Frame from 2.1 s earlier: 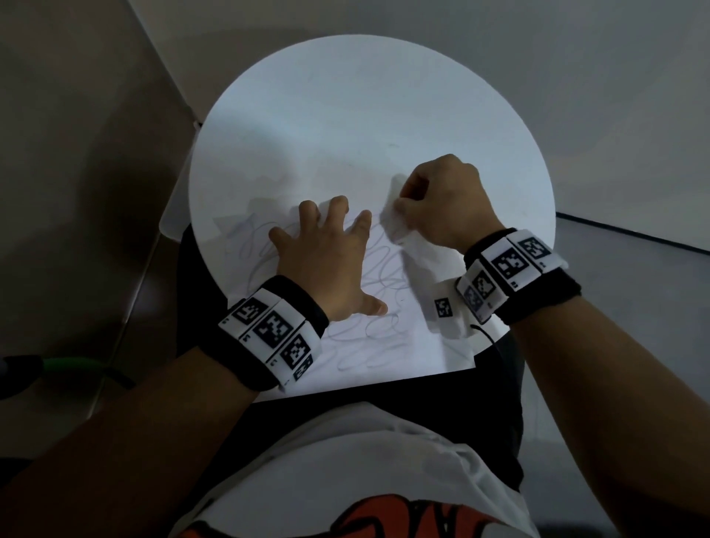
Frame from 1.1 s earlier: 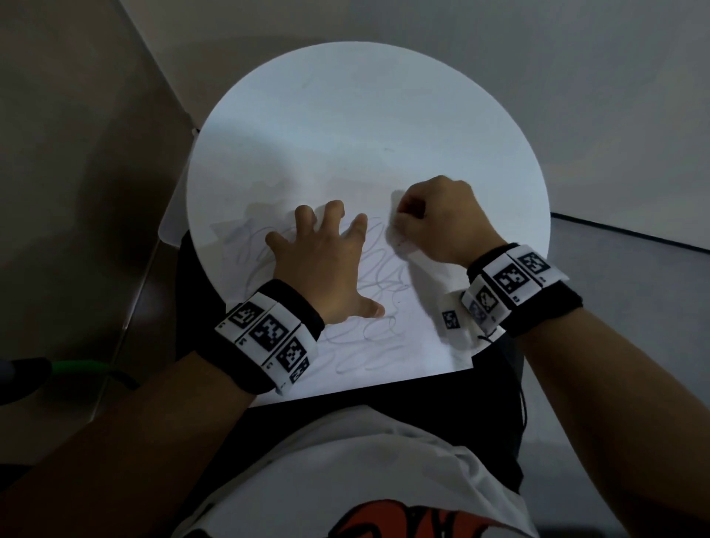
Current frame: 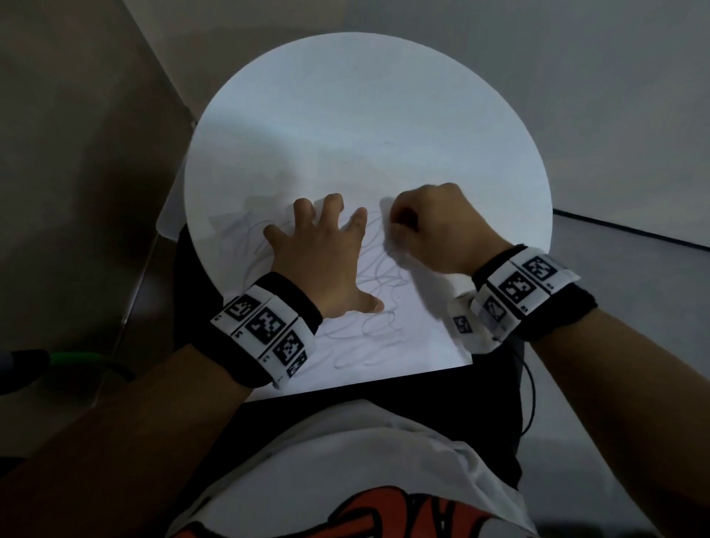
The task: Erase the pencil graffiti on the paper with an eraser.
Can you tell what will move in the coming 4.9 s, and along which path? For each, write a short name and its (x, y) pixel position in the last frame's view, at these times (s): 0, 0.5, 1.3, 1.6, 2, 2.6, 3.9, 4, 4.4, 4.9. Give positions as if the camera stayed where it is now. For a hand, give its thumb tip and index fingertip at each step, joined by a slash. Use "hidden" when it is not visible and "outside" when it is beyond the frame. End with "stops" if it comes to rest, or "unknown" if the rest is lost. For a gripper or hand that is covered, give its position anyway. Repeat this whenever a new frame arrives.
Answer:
right hand: (400, 225)/(399, 234) (404, 232)/(404, 240) (420, 224)/(421, 232) (417, 229)/(417, 236) (409, 246)/(410, 252) (410, 235)/(407, 245) (411, 259)/(411, 268) (403, 274)/(405, 284) (413, 263)/(413, 274) (404, 249)/(406, 260)

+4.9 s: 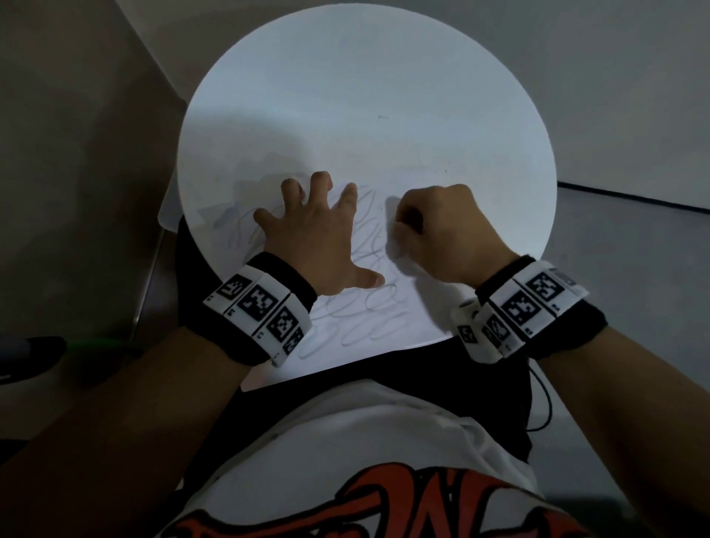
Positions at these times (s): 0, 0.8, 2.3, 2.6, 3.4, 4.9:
small white eraser: hidden hidden (396, 237) (383, 242) (376, 202) hidden
left hand: (387, 279)/(349, 189) (388, 280)/(348, 189) (356, 305)/(340, 187) (356, 304)/(333, 184) (362, 300)/(352, 193) (361, 300)/(354, 198)
right hand: (401, 223)/(405, 235) (404, 244)/(408, 255) (398, 242)/(384, 244) (386, 244)/(374, 250) (381, 203)/(387, 216) (402, 204)/(407, 212)

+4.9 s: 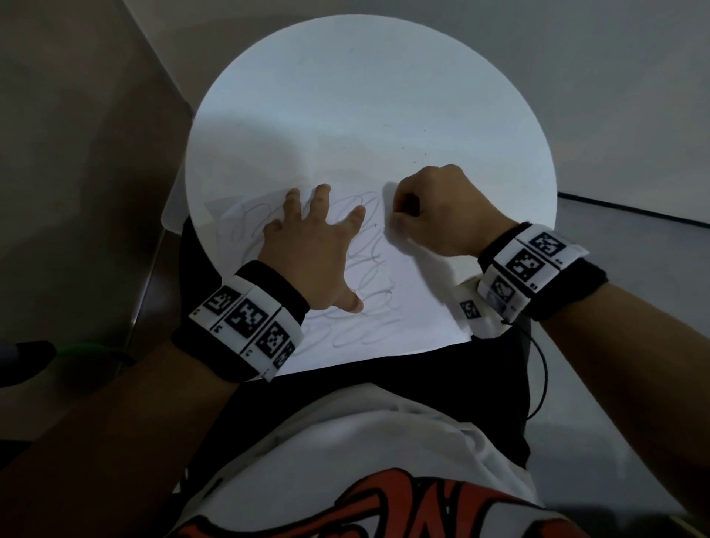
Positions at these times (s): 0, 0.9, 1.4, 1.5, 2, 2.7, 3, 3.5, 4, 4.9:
small white eraser: hidden hidden hidden hidden (383, 226) hidden hidden hidden hidden (423, 265)
left hand: (364, 305)/(360, 204) (363, 305)/(359, 204) (363, 306)/(359, 205) (363, 307)/(357, 204) (365, 303)/(331, 186) (382, 316)/(384, 222) (382, 316)/(383, 221) (383, 314)/(381, 217) (386, 310)/(385, 217) (403, 320)/(406, 238)
right hand: (406, 212)/(411, 219) (409, 181)/(416, 190) (418, 182)/(422, 189) (424, 165)/(431, 172) (387, 234)/(378, 237) (413, 263)/(417, 274) (421, 253)/(426, 263) (427, 263)/(431, 276) (447, 259)/(447, 266) (422, 267)/(439, 274)

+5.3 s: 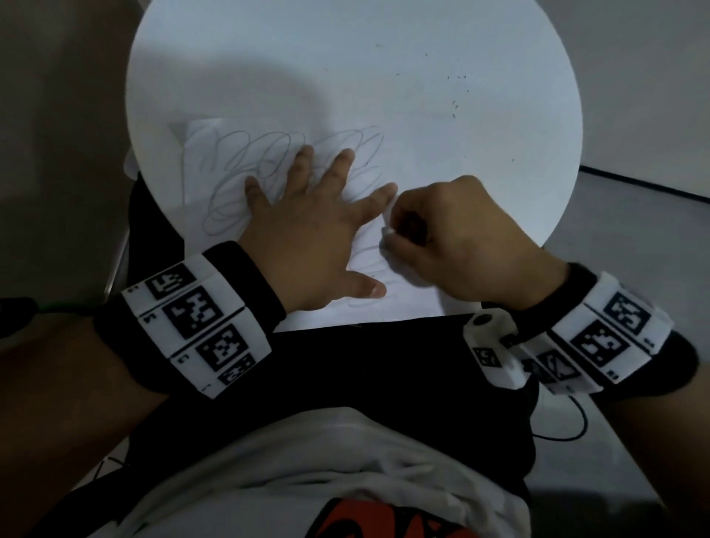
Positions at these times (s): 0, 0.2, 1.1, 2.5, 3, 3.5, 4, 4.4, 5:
small white eraser: (387, 232) (388, 230) (400, 222) (402, 224) (388, 253) (386, 263) (385, 270) (397, 229) (369, 237)
white paper sheet with pencil scribbles: (323, 219) (324, 218) (327, 217) (316, 208) (316, 206) (312, 206) (308, 205) (306, 205) (310, 209)
left hand: (389, 288)/(393, 180) (392, 287)/(391, 180) (395, 287)/(391, 179) (390, 286)/(395, 192) (386, 294)/(393, 191) (385, 290)/(390, 189) (380, 286)/(386, 184) (383, 284)/(385, 185) (344, 305)/(353, 157)
right hand: (393, 228)/(413, 239) (392, 227)/(411, 238) (397, 227)/(414, 237) (408, 224)/(421, 238) (393, 249)/(413, 260) (391, 261)/(415, 269) (388, 268)/(413, 276) (397, 234)/(418, 245) (370, 239)/(363, 239)

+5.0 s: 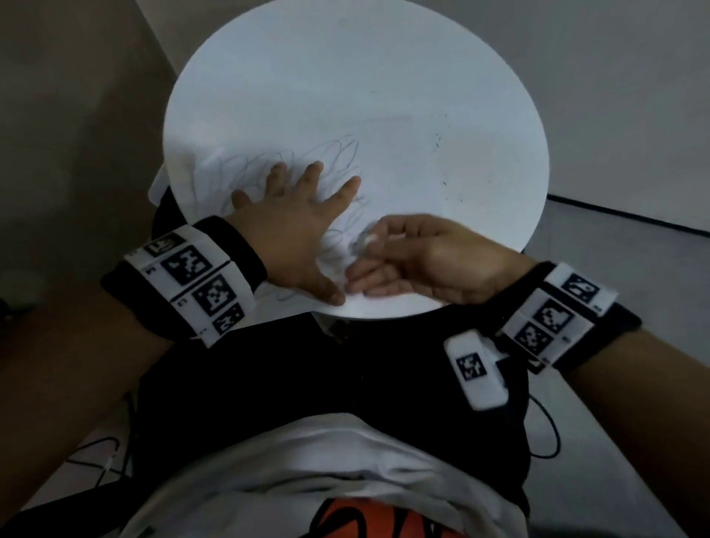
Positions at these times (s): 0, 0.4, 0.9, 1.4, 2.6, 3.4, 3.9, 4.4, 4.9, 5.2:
white paper sheet with pencil scribbles: (317, 219) (322, 225) (334, 225) (340, 235) (323, 235) (331, 218) stops
left hand: (346, 303)/(355, 177) (343, 307)/(343, 175) (348, 308)/(346, 174) (355, 285)/(354, 197) (370, 252)/(370, 188) (362, 294)/(377, 204) (364, 297)/(378, 203) stops
right hand: (369, 242)/(363, 242) (366, 236)/(363, 239) (434, 162)/(438, 159) (445, 159)/(443, 161) (394, 241)/(419, 246) (394, 258)/(430, 270) (383, 257)/(417, 267) (378, 256)/(412, 269) (366, 274)/(399, 280) (372, 269)/(408, 276)

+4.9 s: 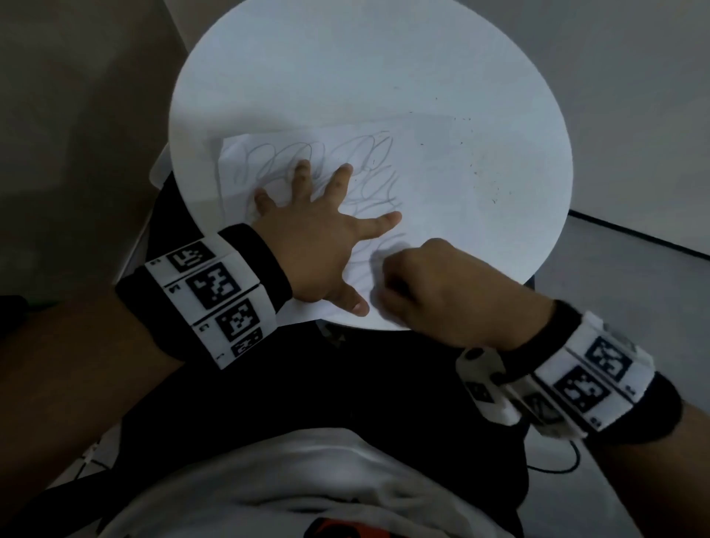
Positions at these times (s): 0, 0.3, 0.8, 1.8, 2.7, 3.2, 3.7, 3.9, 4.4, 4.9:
white paper sheet with pencil scribbles: (344, 220) (344, 221) (343, 222) (343, 219) (338, 224) (340, 227) (342, 232) (343, 233) (344, 234) (341, 241)
left hand: (373, 308)/(398, 210) (371, 312)/(399, 212) (376, 312)/(399, 211) (360, 298)/(391, 207) (360, 308)/(395, 215) (361, 311)/(398, 219) (361, 317)/(398, 224) (360, 319)/(399, 226) (364, 320)/(401, 226) (359, 325)/(401, 232)
right hand: (378, 285)/(414, 295) (385, 281)/(422, 291) (407, 251)/(441, 268) (462, 168)/(460, 190) (405, 246)/(436, 269) (406, 240)/(437, 262) (389, 263)/(420, 284) (386, 264)/(416, 284) (413, 230)/(442, 255) (400, 253)/(433, 275)

